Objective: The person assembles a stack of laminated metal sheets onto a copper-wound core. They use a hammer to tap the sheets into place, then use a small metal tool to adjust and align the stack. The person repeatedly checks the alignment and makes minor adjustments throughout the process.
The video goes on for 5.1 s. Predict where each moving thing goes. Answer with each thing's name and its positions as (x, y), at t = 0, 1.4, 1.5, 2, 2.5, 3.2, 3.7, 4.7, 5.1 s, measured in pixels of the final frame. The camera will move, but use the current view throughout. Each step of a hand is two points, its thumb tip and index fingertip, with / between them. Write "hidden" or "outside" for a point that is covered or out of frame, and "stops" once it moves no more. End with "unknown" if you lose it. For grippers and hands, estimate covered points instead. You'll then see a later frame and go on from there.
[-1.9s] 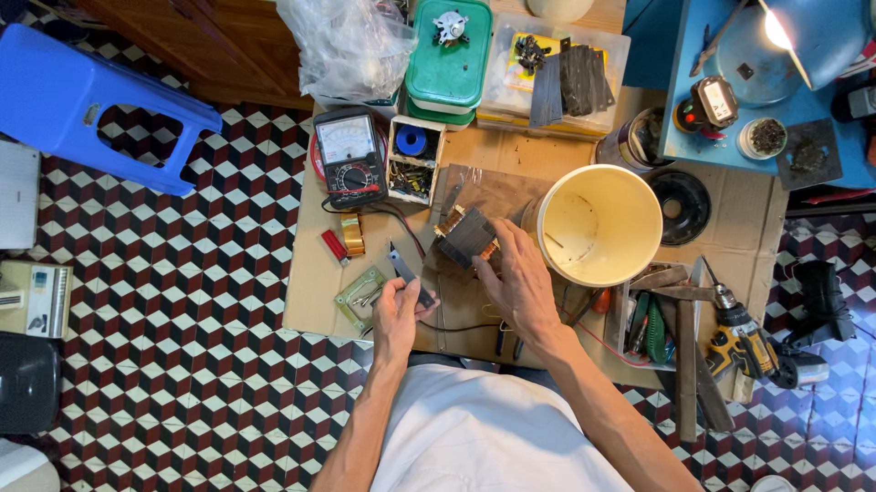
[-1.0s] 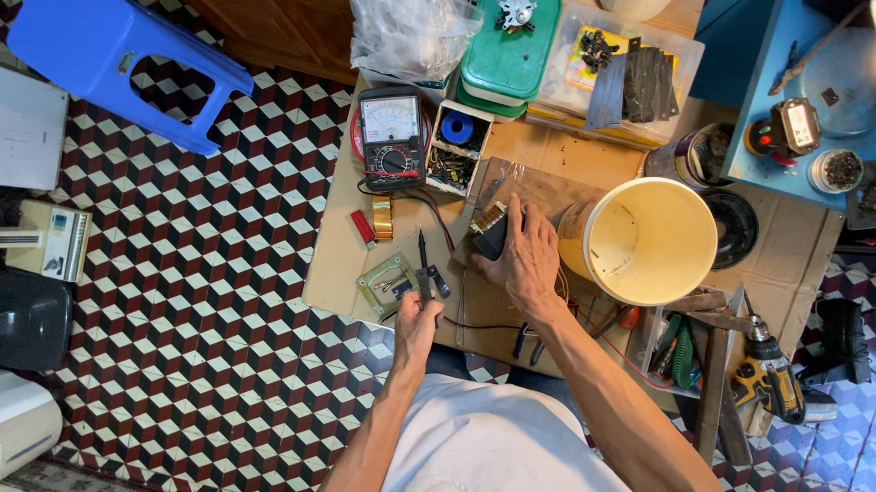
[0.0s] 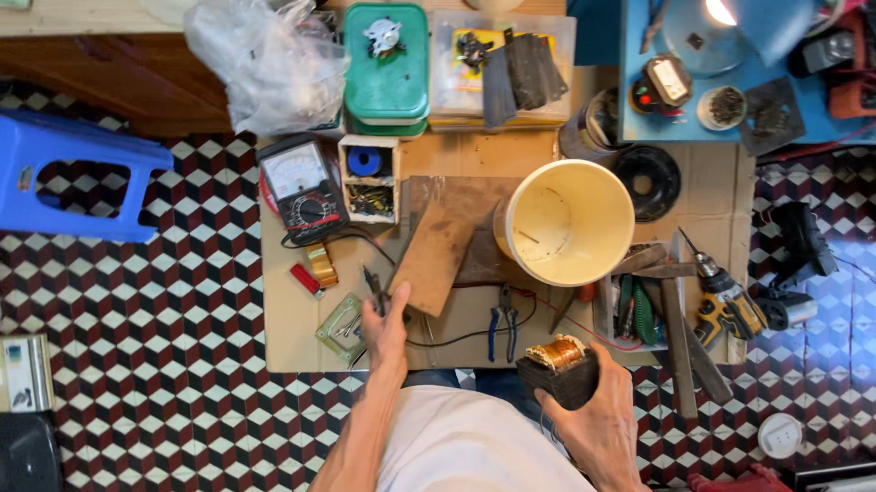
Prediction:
copper-wound transformer with laminated core: (558, 372) (655, 243) (644, 207) (630, 184) (614, 174) (629, 187) stops
thin metal strip: (379, 295) (491, 177) (489, 177) (492, 176) (489, 175) (490, 192) (488, 225) (499, 223) (500, 232)
small light-brown wooden board: (438, 249) (543, 201) stops
hammer with dark wooden handle: (675, 325) (675, 325) (675, 325) (675, 325) (675, 325) (676, 307) (667, 291) (567, 254) (535, 258)
left hand: (404, 287)/(393, 294) (514, 176)/(499, 203) (512, 177)/(500, 201) (514, 175)/(501, 201) (513, 174)/(500, 200) (508, 196)/(496, 218) (511, 225)/(495, 242) (505, 231)/(489, 236) (509, 230)/(491, 232)
right hand: (540, 396)/(598, 342) (630, 284)/(713, 199) (621, 248)/(696, 160) (607, 224)/(677, 124) (584, 206)/(668, 124) (670, 328)/(698, 329) (656, 314)/(676, 300) (556, 276)/(578, 241) (535, 273)/(548, 237)

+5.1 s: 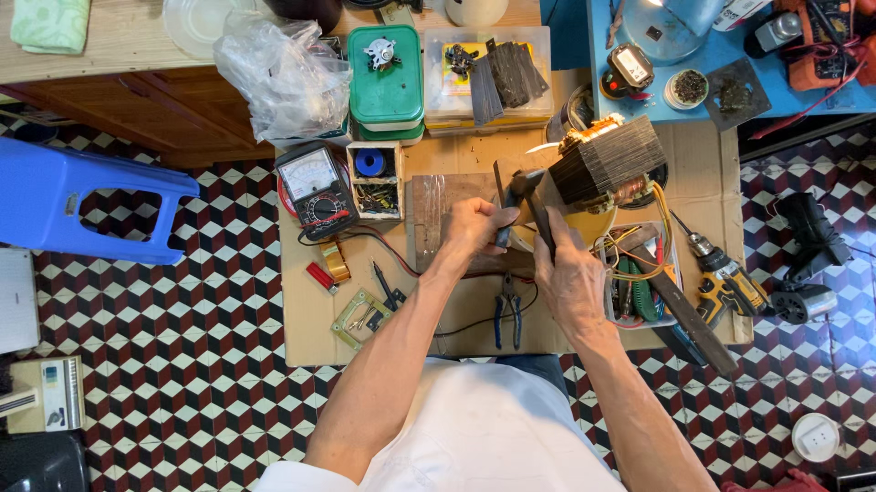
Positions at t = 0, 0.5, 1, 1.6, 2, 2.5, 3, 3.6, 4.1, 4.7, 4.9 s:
thin metal strip: (508, 216) (497, 194) (501, 189) (512, 197) (511, 197) (515, 200) (515, 205) (503, 205) (527, 195) (517, 201) (514, 202)
hammer with dark wooden handle: (539, 219) (574, 249) (560, 240) (567, 206) (553, 209) (549, 216) (544, 218) (556, 223) (580, 227) (559, 216) (551, 223)
left hand: (516, 212)/(500, 218) (500, 196)/(490, 197) (495, 182)/(484, 181) (497, 199)/(492, 215) (498, 201)/(493, 220) (506, 204)/(501, 231) (506, 205)/(501, 232) (488, 195)/(496, 208) (509, 205)/(501, 206) stops
right hand: (542, 237)/(550, 205) (565, 274)/(582, 248) (553, 258)/(568, 232) (561, 228)/(574, 196) (553, 227)/(562, 200) (551, 240)/(562, 213) (544, 238)/(556, 211) (552, 243)/(561, 215) (574, 251)/(587, 227) (556, 238)/(565, 212) (549, 249)/(563, 223)

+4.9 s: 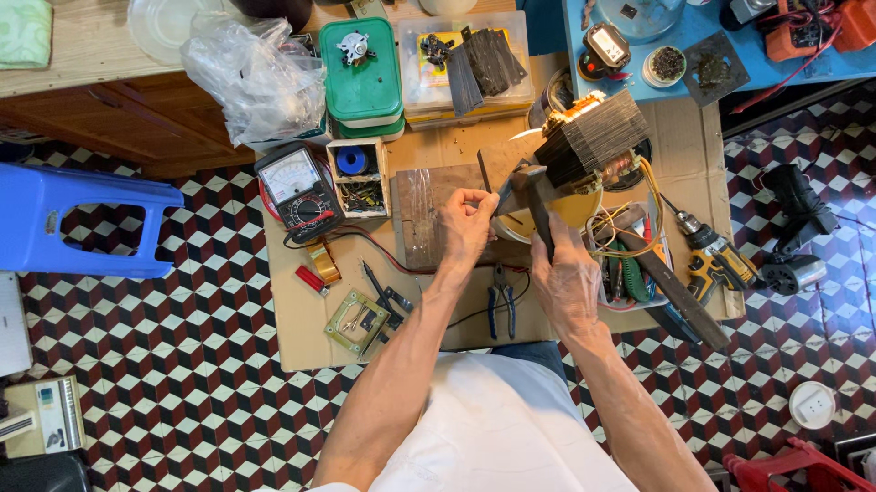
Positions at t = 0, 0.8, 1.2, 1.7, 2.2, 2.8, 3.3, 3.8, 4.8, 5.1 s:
hammer with dark wooden handle: (538, 213) (531, 213) (539, 211) (542, 202) (548, 200) (569, 245) (561, 241) (558, 207) (543, 195) (538, 200)
left hand: (495, 196)/(489, 200) (498, 196)/(489, 199) (499, 198)/(488, 200) (499, 197)/(487, 198) (498, 191)/(487, 194) (491, 195)/(488, 191) (496, 182)/(493, 177) (502, 230)/(506, 209) (500, 203)/(491, 216) (501, 204)/(494, 216)
right hand: (539, 239)/(550, 213) (532, 233)/(541, 203) (540, 235)/(548, 209) (539, 224)/(550, 200) (543, 216)/(553, 193) (564, 266)/(576, 251) (556, 266)/(571, 245) (556, 234)/(565, 209) (540, 221)/(551, 189) (535, 226)/(545, 194)

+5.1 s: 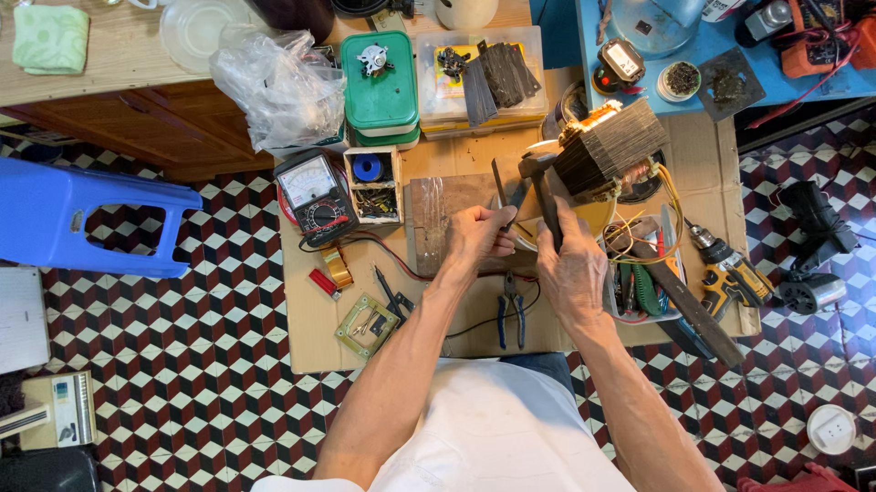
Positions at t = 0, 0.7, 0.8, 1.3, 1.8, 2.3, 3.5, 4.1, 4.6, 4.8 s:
thin metal strip: (516, 200) (513, 203) (509, 210) (517, 184) (511, 183) (518, 185) (504, 179) (537, 219) (635, 281) (703, 166)
hammer with dark wooden handle: (547, 205) (548, 210) (535, 219) (563, 224) (563, 230) (562, 226) (564, 260) (673, 310) (665, 317) (665, 317)
left hand: (511, 210)/(504, 222) (509, 207)/(501, 220) (509, 207)/(500, 220) (501, 206)/(497, 207) (497, 201)/(493, 196) (508, 203)/(501, 195) (489, 195)/(484, 190) (516, 260)/(515, 240) (614, 289)/(631, 271) (541, 244)/(509, 207)
right hand: (544, 230)/(555, 199) (543, 238)/(551, 208) (539, 239)/(546, 210) (558, 246)/(571, 225) (557, 254)/(572, 234) (558, 249)/(570, 229) (568, 284)/(577, 256) (688, 323)/(703, 306) (666, 283)/(651, 257) (697, 186)/(683, 181)

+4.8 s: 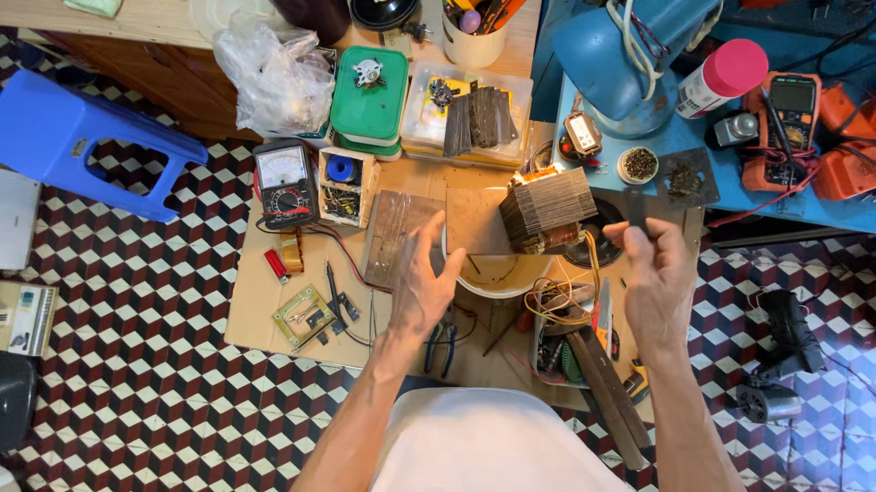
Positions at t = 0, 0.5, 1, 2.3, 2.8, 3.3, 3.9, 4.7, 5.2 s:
copper-wound transformer with laminated core: (547, 210) (538, 190) (560, 195) (538, 199) (547, 212) (547, 208) (543, 213) (543, 224) (546, 219)
thin metal strip: (637, 216) (600, 159) (625, 171) (608, 175) (606, 185) (598, 187) (598, 194) (591, 215) (595, 213)
small light-brown wooden board: (487, 221) (487, 221) (498, 202) (476, 198) (483, 211) (486, 208) (484, 216) (491, 224) (498, 232)
left hand: (468, 252)/(445, 209) (507, 235)/(490, 170) (456, 222)/(460, 219) (441, 189)/(424, 170) (459, 197)/(456, 191) (452, 201)/(450, 191) (430, 208)/(455, 207) (510, 268)/(498, 204) (508, 264)/(500, 212)
right hand: (625, 233)/(617, 227) (594, 174)/(585, 182) (614, 185)/(610, 191) (604, 181)/(598, 188) (599, 199)/(589, 202) (593, 212)/(579, 207) (595, 218)/(582, 221) (589, 224)/(586, 234) (590, 224)/(585, 234)

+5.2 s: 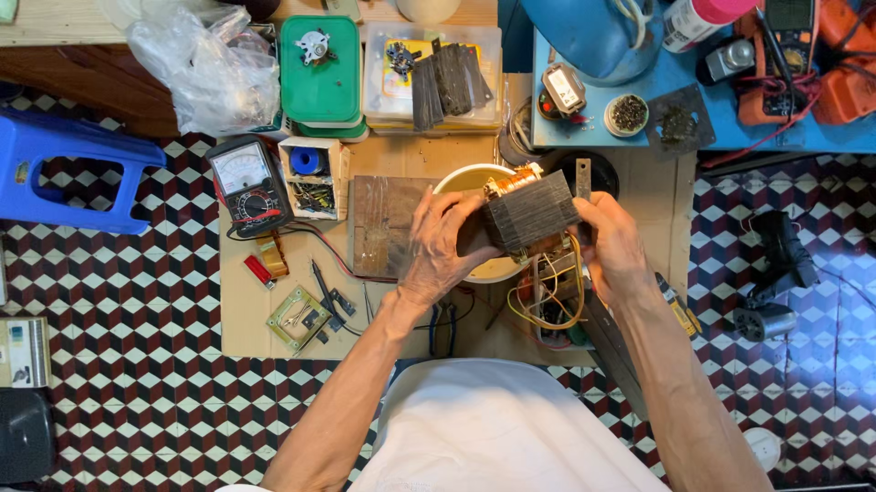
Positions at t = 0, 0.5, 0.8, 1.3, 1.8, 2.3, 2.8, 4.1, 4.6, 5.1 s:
copper-wound transformer with laminated core: (531, 210) (511, 207) (497, 210) (489, 230) (489, 230) (493, 227) (503, 217) (541, 197) (522, 222) (506, 213)
thin metal strip: (583, 186) (573, 187) (563, 188) (624, 214) (500, 303) (456, 273) (456, 238) (582, 251) (646, 238) (587, 207)
small light-brown wooden board: (479, 239) (451, 224) (437, 226) (432, 242) (432, 242) (432, 242) (451, 212) (506, 222) stops
left hand: (494, 254)/(479, 201) (481, 248)/(466, 195) (475, 249)/(455, 196) (466, 268)/(437, 204) (472, 301)/(483, 288) (419, 252)/(432, 247) (413, 219)/(429, 218) (533, 255)/(534, 252) (499, 283)/(534, 177) (513, 220)/(491, 122)
right hand: (579, 199)/(574, 211) (569, 200)/(564, 205) (561, 203)/(554, 208) (625, 225)/(615, 218) (522, 319)/(511, 311) (533, 188)/(523, 183) (547, 187)/(532, 189) (624, 269)/(596, 251) (664, 231)/(662, 204) (577, 210)/(613, 177)

